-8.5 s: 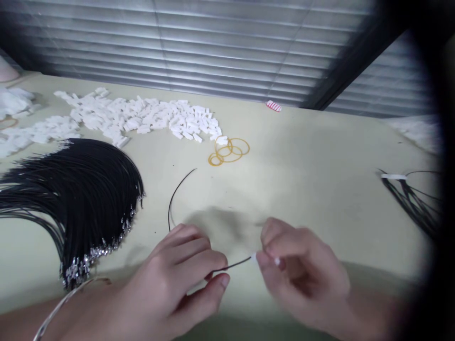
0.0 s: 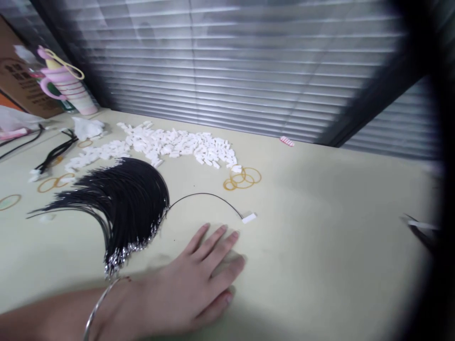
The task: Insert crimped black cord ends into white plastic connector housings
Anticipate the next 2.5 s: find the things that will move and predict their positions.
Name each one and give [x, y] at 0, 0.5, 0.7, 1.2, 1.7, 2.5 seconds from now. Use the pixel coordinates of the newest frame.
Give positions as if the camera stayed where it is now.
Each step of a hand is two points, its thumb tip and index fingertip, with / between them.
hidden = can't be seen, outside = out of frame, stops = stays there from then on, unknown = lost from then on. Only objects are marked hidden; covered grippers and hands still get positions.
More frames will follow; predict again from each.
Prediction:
left hand: [227, 291]/[246, 262] [227, 293]/[243, 261] [226, 293]/[242, 261] [222, 297]/[238, 260] [225, 295]/[240, 260] [214, 284]/[241, 274]

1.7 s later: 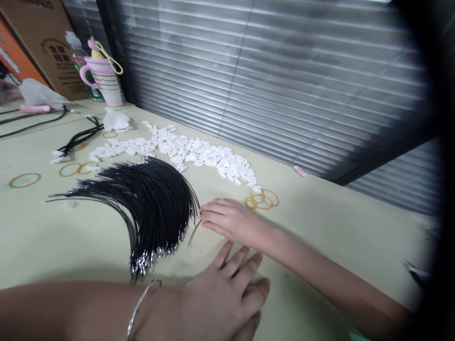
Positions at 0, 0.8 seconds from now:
left hand: [258, 319]/[269, 283] [254, 306]/[283, 298]
right hand: [208, 224]/[203, 221] [278, 199]/[283, 191]

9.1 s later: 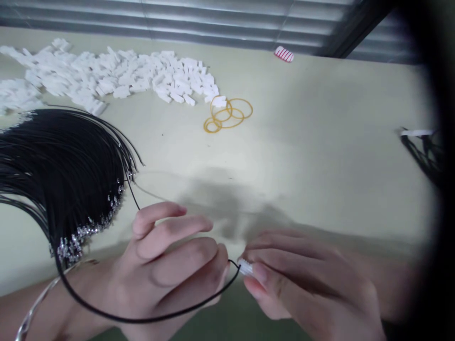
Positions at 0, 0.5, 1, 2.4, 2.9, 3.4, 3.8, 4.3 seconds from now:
white plastic connector housing: [246, 268] [246, 272] [245, 272] [242, 266] [253, 265] [302, 231] [344, 201] [341, 130]
black crimped cord: [96, 312] [112, 286] [109, 289] [114, 277] [211, 175] [212, 222] [214, 269] [256, 129]
black crimped cord: hidden hidden [144, 218] [149, 222] [216, 263] [197, 230] [224, 184] [265, 93]
right hand: [254, 252]/[269, 288] [252, 257]/[257, 286] [252, 255]/[270, 297] [250, 263]/[287, 300] [261, 264]/[272, 271] unknown

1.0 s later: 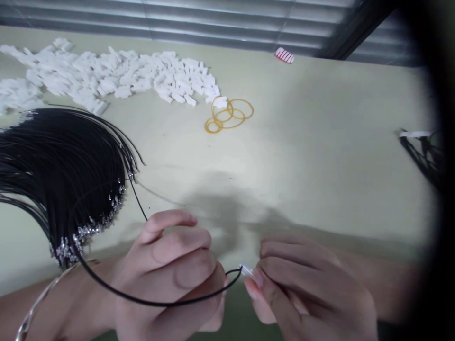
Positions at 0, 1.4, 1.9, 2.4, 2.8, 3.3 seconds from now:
white plastic connector housing: [247, 272] [244, 265] [254, 265] [303, 230] [345, 201] [342, 131]
black crimped cord: [110, 289] [115, 277] [212, 175] [214, 222] [216, 269] [257, 129]
black crimped cord: [146, 218] [150, 222] [218, 263] [200, 230] [226, 184] [266, 93]
right hand: [253, 255]/[272, 296] [251, 263]/[288, 300] [263, 264]/[274, 271] unknown

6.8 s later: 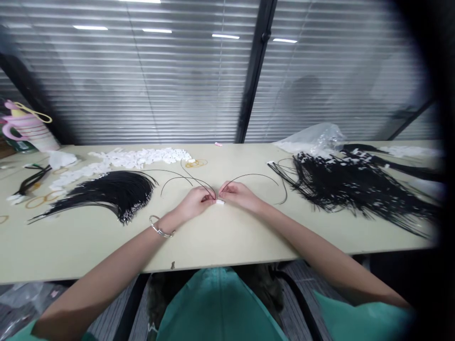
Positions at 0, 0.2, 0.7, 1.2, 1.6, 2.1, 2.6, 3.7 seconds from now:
black crimped cord: [185, 177] [185, 178] [184, 179] [184, 181] [183, 199] [186, 190] [185, 176] [187, 182]
black crimped cord: [249, 174] [247, 176] [247, 179] [244, 178] [256, 195] [254, 193] [252, 183] [246, 177]

